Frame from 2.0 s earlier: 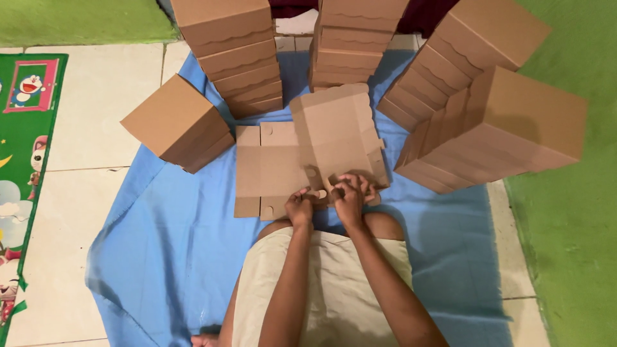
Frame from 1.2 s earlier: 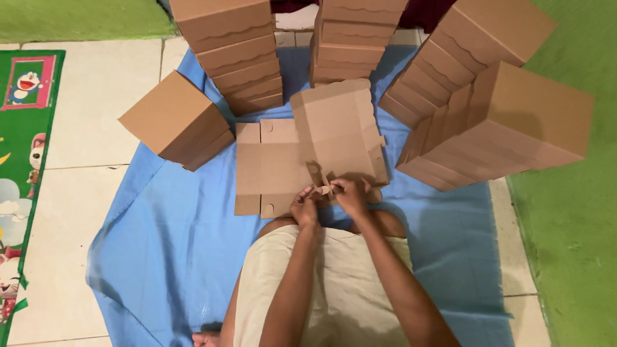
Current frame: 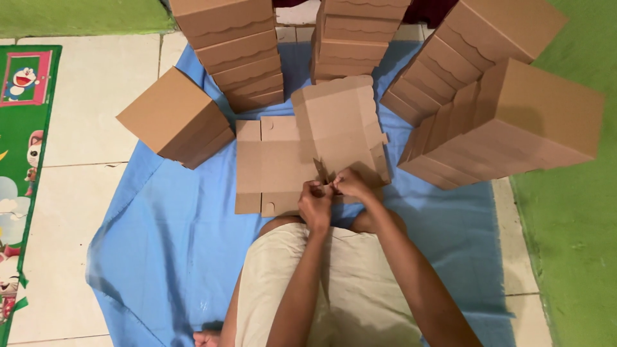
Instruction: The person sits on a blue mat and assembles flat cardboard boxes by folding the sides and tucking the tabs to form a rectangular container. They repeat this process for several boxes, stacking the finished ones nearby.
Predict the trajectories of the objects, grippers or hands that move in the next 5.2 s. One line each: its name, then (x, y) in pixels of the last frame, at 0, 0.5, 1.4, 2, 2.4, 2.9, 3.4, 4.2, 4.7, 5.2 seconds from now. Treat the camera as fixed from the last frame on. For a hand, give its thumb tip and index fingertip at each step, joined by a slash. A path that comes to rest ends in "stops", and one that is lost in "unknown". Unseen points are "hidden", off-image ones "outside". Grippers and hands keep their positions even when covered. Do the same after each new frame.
brown folding cardboard box: (340, 140) (340, 139) (337, 145) (326, 155) (324, 157) (319, 154) (315, 168) stops
left hand: (332, 185)/(319, 185) (330, 187)/(323, 186) (308, 191)/(306, 179) (310, 177)/(303, 171) (352, 156)/(348, 148) (341, 164)/(339, 158) (342, 187)/(337, 184) (337, 190)/(337, 189) (334, 191)/(335, 190) (338, 196)/(335, 186)
right hand: (338, 185)/(334, 187) (339, 185)/(337, 187) (367, 171)/(387, 162) (343, 188)/(351, 170) (342, 179)/(348, 168) (350, 174)/(347, 176) (345, 181)/(344, 185) (339, 181)/(344, 181) stops

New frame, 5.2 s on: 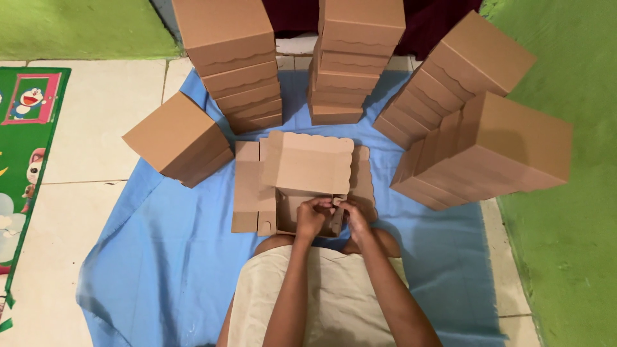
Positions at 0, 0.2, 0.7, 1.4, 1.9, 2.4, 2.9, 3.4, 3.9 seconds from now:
left hand: (334, 211)/(331, 201) (336, 211)/(332, 200) (336, 213)/(332, 199) (334, 212)/(332, 200) (336, 212)/(332, 199) (336, 214)/(332, 201) (336, 212)/(332, 200) (328, 216)/(331, 207) (308, 200)/(315, 193)
right hand: (333, 200)/(338, 197) (332, 200)/(341, 196) (332, 202)/(337, 200) (341, 201)/(345, 199) (340, 202)/(341, 199) (333, 202)/(338, 200) (332, 203)/(337, 203) (330, 201)/(336, 201) (345, 199)/(349, 192)

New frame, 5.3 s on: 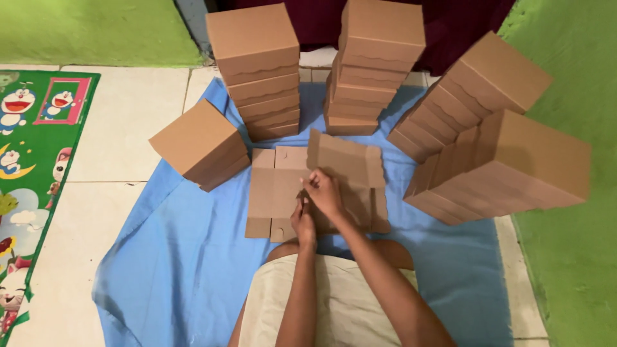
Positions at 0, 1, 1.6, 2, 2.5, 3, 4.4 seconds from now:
left hand: (305, 196)/(300, 193) (311, 194)/(312, 196) (312, 195)/(317, 197) (316, 196)/(320, 198) (325, 200)/(318, 203) (319, 201)/(319, 202) (312, 203)/(310, 193)
right hand: (302, 181)/(308, 180) (327, 193)/(327, 190) (329, 198)/(329, 195) (325, 200)/(327, 197) (324, 201)/(324, 201) (325, 203)/(324, 203) (375, 197)/(381, 188)

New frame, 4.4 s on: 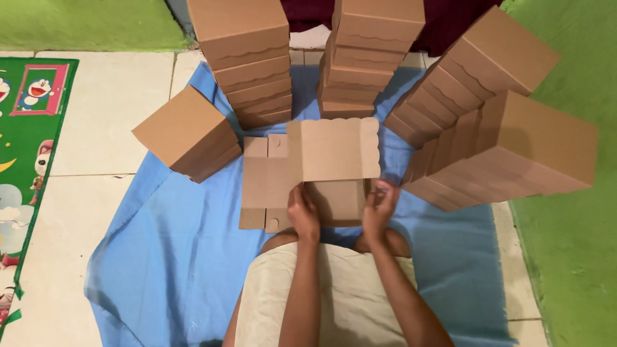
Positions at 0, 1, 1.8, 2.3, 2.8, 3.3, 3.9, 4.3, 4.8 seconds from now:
brown folding cardboard box: (334, 174) (334, 174) (333, 182) (326, 181) (322, 180) (324, 183) stops
left hand: (306, 195)/(304, 185) (299, 197)/(296, 176) (310, 184)/(290, 185) (352, 190)/(339, 190) (344, 187)/(344, 183) (356, 193)/(351, 190) (356, 195)/(351, 192) (358, 199)/(352, 195) (355, 197)/(353, 190)
right hand: (371, 188)/(377, 179) (362, 182)/(372, 170) (368, 173)/(373, 169) (366, 186)/(362, 180) (361, 181)/(362, 178) (360, 186)/(362, 187) (360, 193)/(363, 195) stops

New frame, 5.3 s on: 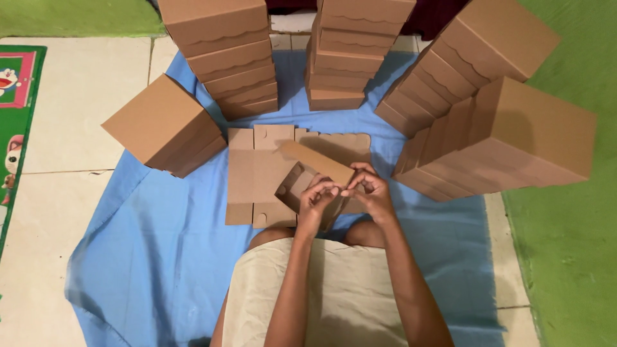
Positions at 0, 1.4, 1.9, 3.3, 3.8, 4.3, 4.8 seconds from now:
brown folding cardboard box: (315, 180) (333, 183) (335, 178) (341, 179) (337, 179) (338, 183) (333, 177)
left hand: (337, 190)/(342, 188) (288, 184)/(293, 172) (292, 179)/(293, 177) (310, 183)/(302, 182) (299, 180)/(298, 181) (299, 177)/(297, 175) (296, 177)/(298, 159)
right hand: (342, 195)/(351, 190) (298, 190)/(304, 188) (314, 185)/(315, 181) (318, 182)/(316, 180) (313, 179)/(313, 173) (362, 199)/(380, 180) (369, 181)/(361, 155)

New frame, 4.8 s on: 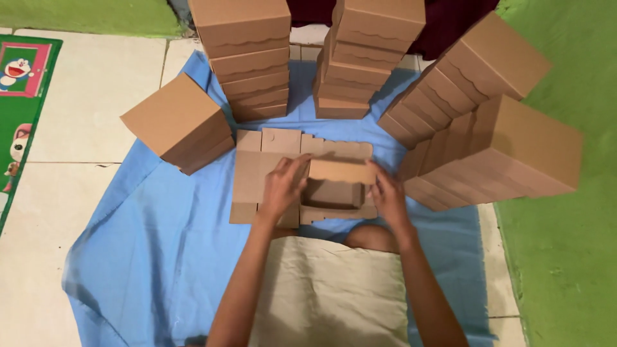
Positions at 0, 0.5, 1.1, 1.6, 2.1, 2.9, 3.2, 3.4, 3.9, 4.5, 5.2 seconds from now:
brown folding cardboard box: (337, 181) (333, 190) (329, 187) (329, 186) (284, 175) (158, 98) stops
flat brown cardboard box blank: (278, 170) (278, 170) (278, 170) (278, 170) (278, 170) (278, 170) (278, 170) (278, 170) (278, 170) (302, 178) (299, 176)
left hand: (306, 179)/(309, 161) (300, 207)/(308, 191) (308, 202)/(299, 188) (314, 194)/(302, 182) (246, 196)/(238, 192) (136, 118)/(132, 138) (135, 121)/(135, 142) (129, 128)/(132, 158) (249, 195)/(228, 199) (247, 191)/(244, 193) (247, 189)/(242, 183)
right hand: (374, 185)/(368, 161) (367, 212)/(365, 186) (351, 197)/(360, 186) (345, 197)/(355, 188) (382, 189)/(375, 185) (372, 191)/(366, 188) (372, 191)/(365, 189) (372, 192)/(365, 189) (327, 220)/(331, 198) (323, 213)/(328, 211) (347, 199)/(341, 195)

